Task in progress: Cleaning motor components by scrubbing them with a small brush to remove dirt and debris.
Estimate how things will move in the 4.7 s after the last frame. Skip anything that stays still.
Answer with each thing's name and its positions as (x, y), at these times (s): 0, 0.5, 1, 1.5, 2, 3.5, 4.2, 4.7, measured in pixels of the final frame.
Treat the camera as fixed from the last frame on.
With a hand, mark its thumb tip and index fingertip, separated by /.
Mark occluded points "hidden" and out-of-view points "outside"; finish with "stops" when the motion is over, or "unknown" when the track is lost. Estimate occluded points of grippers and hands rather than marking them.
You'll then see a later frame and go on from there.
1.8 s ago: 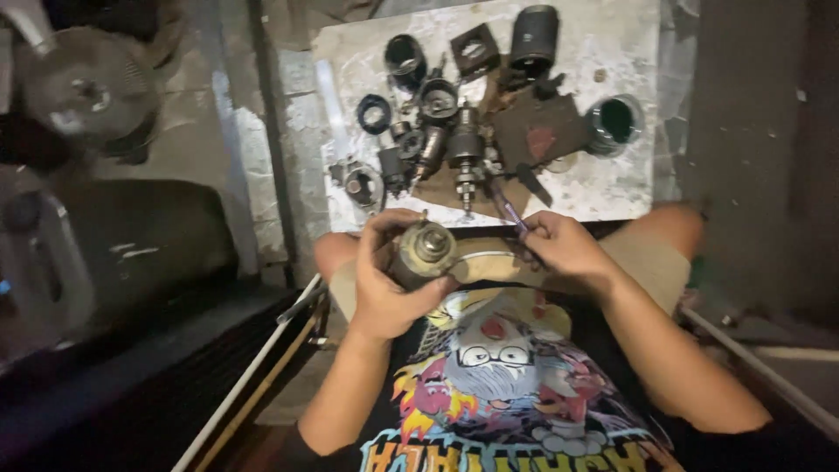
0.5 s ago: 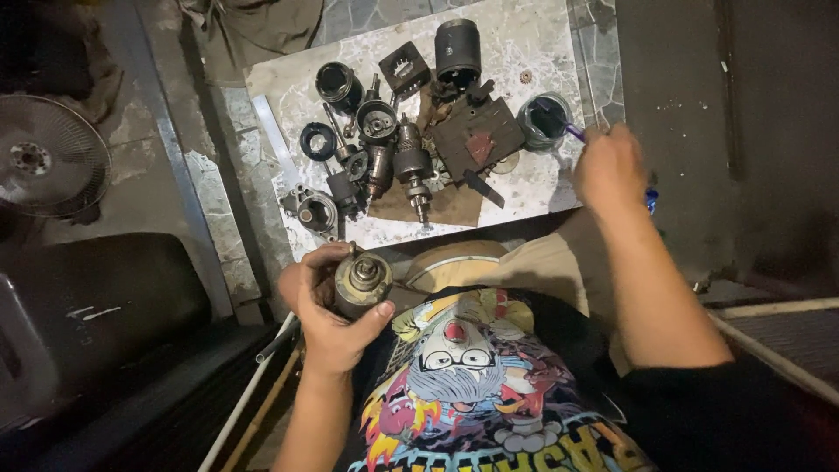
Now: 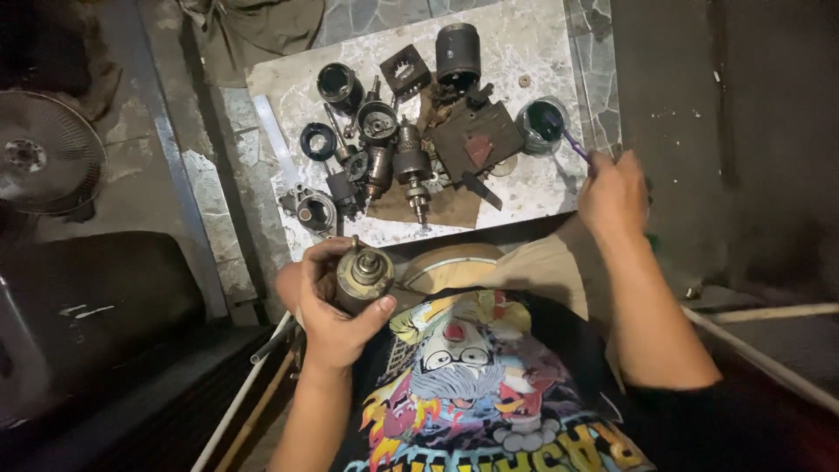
cylindrical metal starter solenoid: (362, 277) (358, 281) (350, 278) (346, 277) (343, 285) (338, 290) (349, 285) (350, 287)
purple toothbrush: (579, 149) (581, 151) (582, 140) (584, 131) (572, 160) (470, 230) (464, 223) (450, 254)
left hand: (396, 299)/(350, 257) (396, 302)/(346, 257) (386, 301)/(339, 258) (381, 297)/(333, 258) (375, 304)/(322, 256) (363, 318)/(329, 258) (339, 311)/(351, 244) (326, 315)/(336, 254)
right hand: (594, 179)/(592, 162) (594, 184)/(593, 165) (590, 173)/(598, 171) (592, 169)/(600, 157) (578, 200)/(582, 170) (493, 235)/(494, 225) (491, 233)/(479, 217) (480, 261)/(476, 244)

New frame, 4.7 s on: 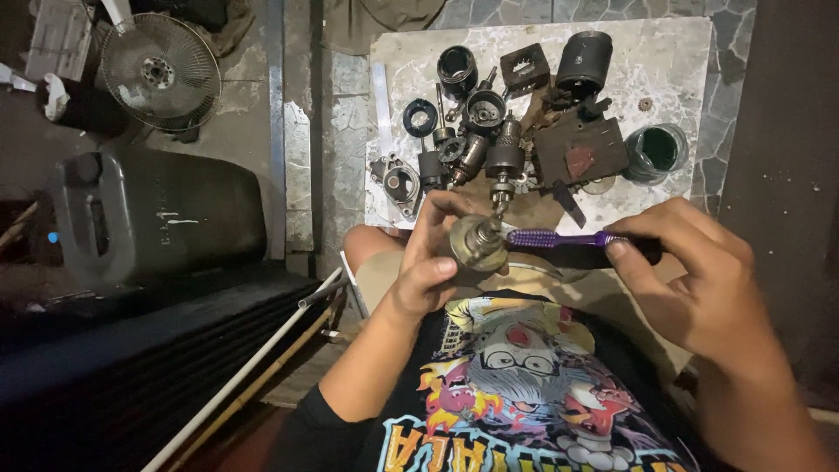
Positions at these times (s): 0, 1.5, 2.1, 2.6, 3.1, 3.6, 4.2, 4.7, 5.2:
cylindrical metal starter solenoid: (476, 245) (471, 239) (475, 261) (476, 274) (476, 266) (475, 249) (474, 250) (458, 248) (477, 252)
purple toothbrush: (585, 240) (581, 237) (618, 232) (585, 260) (585, 251) (586, 253) (622, 254) (628, 218) (564, 249)
left hand: (449, 265)/(466, 211) (489, 270)/(455, 218) (480, 289)/(462, 232) (475, 305)/(481, 241) (475, 296)/(463, 235) (492, 282)/(460, 223) (488, 281)/(457, 222) (447, 278)/(441, 214) (447, 267)/(477, 217)
right hand: (617, 254)/(619, 236) (619, 251)/(618, 236) (656, 246)/(646, 231) (623, 271)/(604, 253) (616, 263)/(597, 247) (629, 275)/(620, 248) (660, 265)/(661, 240) (664, 240)/(658, 205) (593, 253)/(589, 236)

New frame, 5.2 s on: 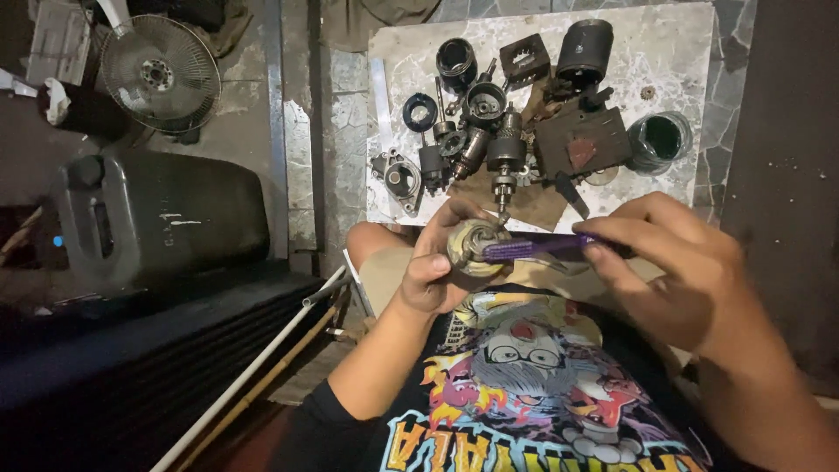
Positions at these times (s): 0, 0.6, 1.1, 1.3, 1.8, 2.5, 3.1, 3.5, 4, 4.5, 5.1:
cylindrical metal starter solenoid: (476, 249) (472, 253) (478, 255) (473, 257) (477, 266) (473, 272) (472, 268) (474, 265) (474, 265) (462, 243) (471, 232)
purple toothbrush: (564, 244) (599, 228) (571, 259) (618, 231) (607, 270) (595, 260) (586, 255) (587, 250) (591, 259) (607, 224) (572, 220)
left hand: (447, 264)/(476, 213) (443, 248)/(472, 223) (447, 269)/(473, 227) (443, 273)/(464, 226) (470, 298)/(471, 237) (478, 308)/(468, 245) (478, 305)/(463, 242) (476, 298)/(471, 235) (470, 288)/(484, 236) (452, 262)/(457, 209) (452, 248)/(461, 200)
right hand: (593, 247)/(588, 231) (636, 239)/(637, 212) (599, 269)/(597, 245) (648, 250)/(651, 221) (634, 289)/(634, 250) (625, 274)/(625, 244) (609, 268)/(610, 253) (616, 262)/(613, 241) (620, 275)/(619, 246) (639, 238)/(644, 214) (598, 230)/(602, 213)

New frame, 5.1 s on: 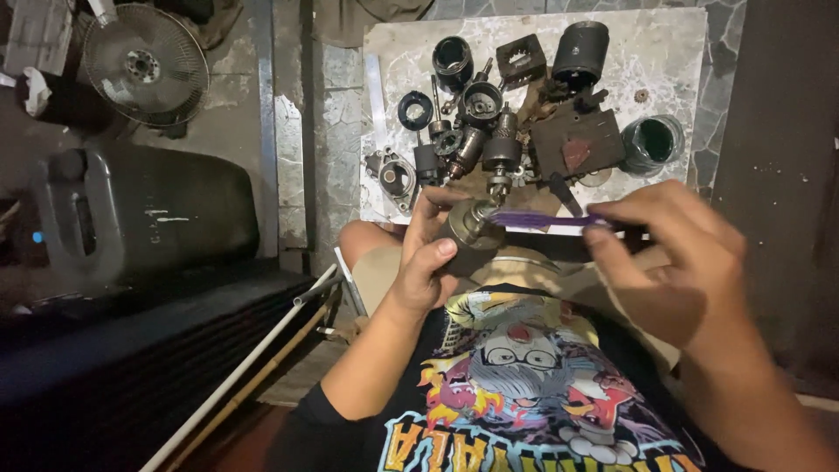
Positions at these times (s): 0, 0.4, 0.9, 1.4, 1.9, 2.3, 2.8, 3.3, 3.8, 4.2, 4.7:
cylindrical metal starter solenoid: (471, 233) (471, 242) (468, 247) (482, 232) (492, 238) (483, 236) (476, 244) (477, 251) stops
purple toothbrush: (572, 222) (565, 205) (552, 209) (613, 196) (565, 232) (567, 239) (601, 232) (571, 258) (587, 259) (554, 256) (553, 258)
left hand: (451, 249)/(461, 201) (446, 227)/(464, 199) (434, 222)/(481, 205) (477, 246)/(478, 199) (509, 285)/(501, 206) (504, 275)/(487, 204) (506, 279)/(477, 211) (506, 275)/(472, 219) (503, 269)/(465, 213) (506, 274)/(465, 216) (505, 277)/(474, 220)
right hand: (598, 232)/(602, 216) (592, 216)/(602, 203) (577, 220)/(583, 203) (621, 209)/(624, 190) (579, 247)/(579, 229) (586, 246)/(594, 236) (620, 245)/(623, 227) (593, 278)/(591, 256) (612, 282)/(610, 258) (576, 270)/(575, 251) (580, 269)/(576, 249)

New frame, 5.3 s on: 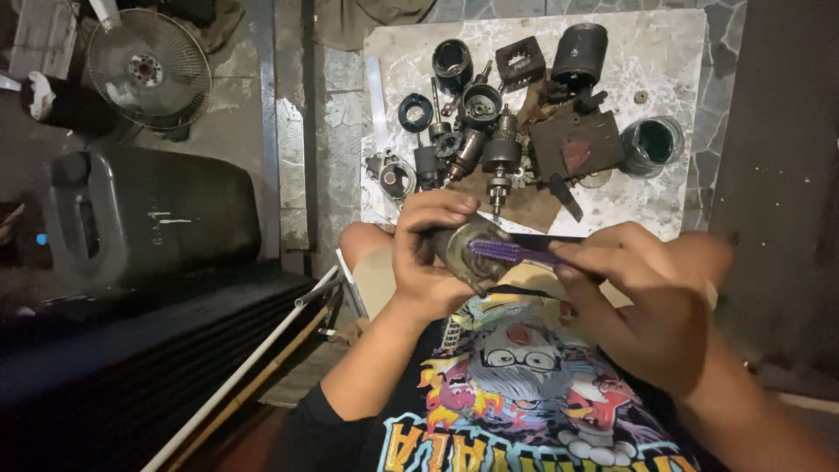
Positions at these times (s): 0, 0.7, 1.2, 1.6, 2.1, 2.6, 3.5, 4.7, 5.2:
cylindrical metal starter solenoid: (469, 249) (467, 239) (470, 240) (479, 247) (484, 251) (478, 239) (475, 257) (480, 242) (482, 237)
purple toothbrush: (541, 258) (575, 252) (553, 262) (570, 254) (584, 261) (606, 240) (540, 220) (623, 202) (588, 218)
left hand: (503, 266)/(453, 217) (502, 263)/(461, 205) (504, 269)/(459, 206) (510, 274)/(467, 209) (514, 279)/(483, 218) (488, 280)/(488, 207) (459, 266)/(487, 219) (456, 244)/(494, 198) (502, 272)/(466, 205)
right hand: (563, 278)/(559, 254) (603, 268)/(595, 240) (571, 274)/(566, 256) (596, 277)/(593, 254) (610, 282)/(605, 256) (628, 265)/(627, 242) (557, 235)/(549, 221) (645, 220)/(645, 198) (617, 231)/(616, 216)

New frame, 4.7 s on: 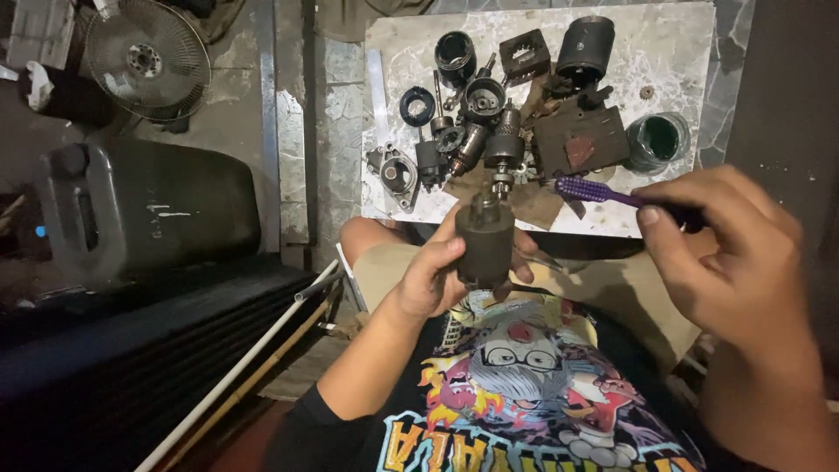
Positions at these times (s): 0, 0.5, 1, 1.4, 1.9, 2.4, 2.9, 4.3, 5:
cylindrical metal starter solenoid: (485, 240) (486, 234) (483, 237) (485, 234) (481, 231) (481, 229) (480, 243) (477, 260) (483, 251)
purple toothbrush: (631, 201) (595, 217) (560, 217) (574, 224) (566, 223) (594, 216) (596, 208) (573, 202) (589, 190)
left hand: (461, 241)/(499, 195) (506, 270)/(471, 202) (515, 256)/(461, 205) (515, 249)/(460, 203) (509, 245)/(452, 206) (507, 254)/(456, 200) (467, 252)/(485, 199) (447, 222)/(511, 245) (451, 225)/(516, 232)
right hand: (653, 220)/(653, 197) (624, 231)/(624, 215) (589, 230)/(585, 210) (601, 244)/(595, 219) (591, 238)/(590, 222) (621, 237)/(620, 213) (615, 224)/(613, 203) (602, 218)/(591, 202) (618, 211)/(614, 185)

